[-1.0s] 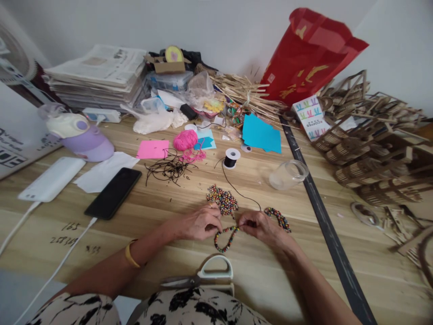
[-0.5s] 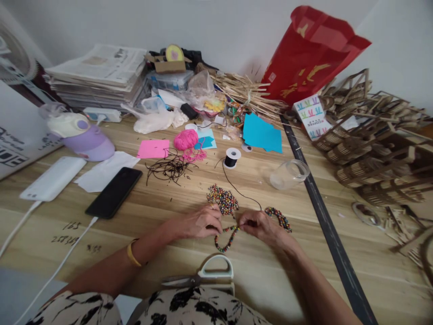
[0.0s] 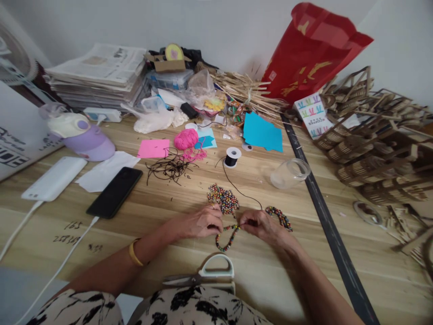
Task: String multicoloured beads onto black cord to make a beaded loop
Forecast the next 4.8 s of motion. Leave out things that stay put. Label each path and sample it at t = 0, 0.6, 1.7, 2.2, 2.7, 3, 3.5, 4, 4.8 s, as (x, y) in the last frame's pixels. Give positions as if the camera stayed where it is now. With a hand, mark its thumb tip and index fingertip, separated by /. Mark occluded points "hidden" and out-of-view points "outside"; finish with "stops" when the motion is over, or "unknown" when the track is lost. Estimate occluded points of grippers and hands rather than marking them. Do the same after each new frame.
left hand: (222, 234)/(220, 237) (221, 240)/(220, 244) (220, 244)/(218, 244) (220, 251)/(219, 248) (220, 248)/(219, 247) (223, 254)/(220, 248) (223, 246)/(219, 244) (223, 246)/(220, 242) (222, 239)/(221, 238)

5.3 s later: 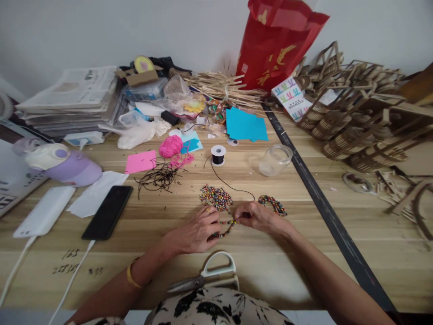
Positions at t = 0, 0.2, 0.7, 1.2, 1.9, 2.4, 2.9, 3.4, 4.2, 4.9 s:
multicoloured beaded strand: (226, 229) (226, 229) (226, 229) (227, 227) (229, 225) (229, 225) (230, 224) (231, 223) stops
left hand: (219, 238)/(218, 236) (222, 241)/(221, 235) (221, 237)/(220, 235) (226, 236)/(222, 233) (225, 232)/(223, 233) (227, 235)/(223, 231) (228, 231)/(226, 231) (227, 230)/(226, 231) (227, 230)/(228, 231) (227, 230)/(231, 229)

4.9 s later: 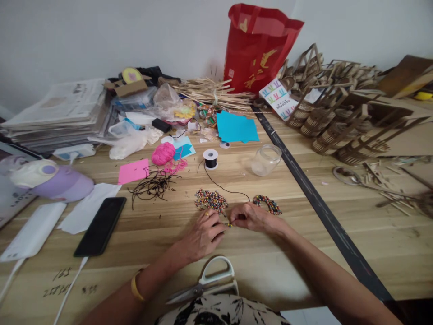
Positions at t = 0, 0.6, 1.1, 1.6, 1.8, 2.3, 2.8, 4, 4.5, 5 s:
multicoloured beaded strand: (227, 224) (221, 227) (207, 233) (203, 232) (202, 232) (202, 225) (207, 223) stops
left hand: (223, 234)/(227, 233) (225, 230)/(227, 231) (218, 222)/(218, 226) (214, 220)/(214, 221) (213, 218)/(213, 221) (208, 212)/(208, 218) (211, 218)/(213, 223) (212, 221)/(212, 226) (210, 219)/(208, 220) (210, 221)/(207, 221)
right hand: (235, 222)/(233, 227) (229, 226)/(227, 229) (219, 220)/(220, 224) (212, 214)/(215, 217) (210, 214)/(213, 217) (213, 213)/(217, 214) (213, 219)/(209, 223) (212, 219)/(210, 224) (212, 221)/(211, 226) (214, 219)/(213, 222)

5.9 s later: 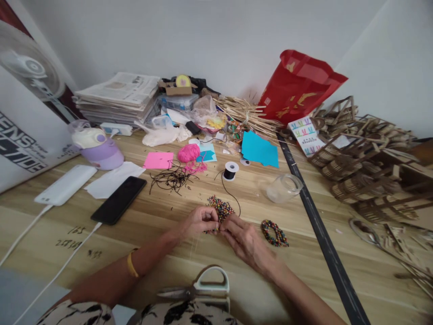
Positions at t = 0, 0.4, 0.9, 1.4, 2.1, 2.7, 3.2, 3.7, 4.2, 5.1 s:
multicoloured beaded strand: (215, 229) (214, 229) (221, 233) (225, 235) (227, 226) (227, 222) (224, 224) (221, 224) (221, 228) (223, 234)
left hand: (224, 227)/(215, 225) (221, 233)/(214, 227) (218, 233)/(217, 236) (219, 230)/(220, 238) (221, 226)/(222, 234) (221, 221)/(219, 224) (221, 220)/(219, 220) (223, 221)/(219, 224) (222, 228)/(218, 229) (221, 232)/(220, 234)
right hand: (224, 231)/(220, 237) (223, 236)/(219, 240) (222, 226)/(220, 232) (224, 229)/(222, 233) (227, 217)/(225, 224) (229, 217)/(225, 223) (227, 222)/(223, 225) (226, 225)/(221, 226) (227, 228)/(221, 228) (224, 229)/(223, 234)

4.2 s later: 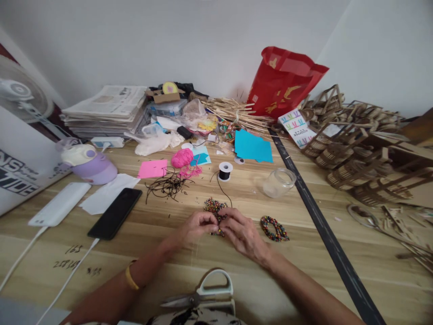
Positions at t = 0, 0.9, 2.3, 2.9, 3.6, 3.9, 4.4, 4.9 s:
left hand: (220, 230)/(216, 231) (219, 234)/(219, 237) (218, 227)/(218, 231) (218, 224)/(220, 226) (219, 233)/(225, 236) (218, 230)/(221, 235) (217, 225)/(217, 228) (218, 228)/(219, 230)

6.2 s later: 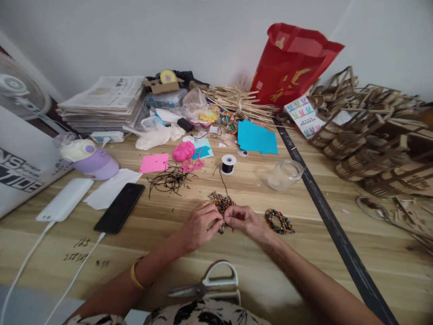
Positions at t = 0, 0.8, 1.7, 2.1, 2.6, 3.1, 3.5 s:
right hand: (224, 220)/(225, 224) (227, 222)/(226, 222) (227, 221)/(227, 225) (228, 225)/(229, 233) (229, 221)/(229, 230) (228, 218)/(232, 227) (232, 209)/(228, 217)

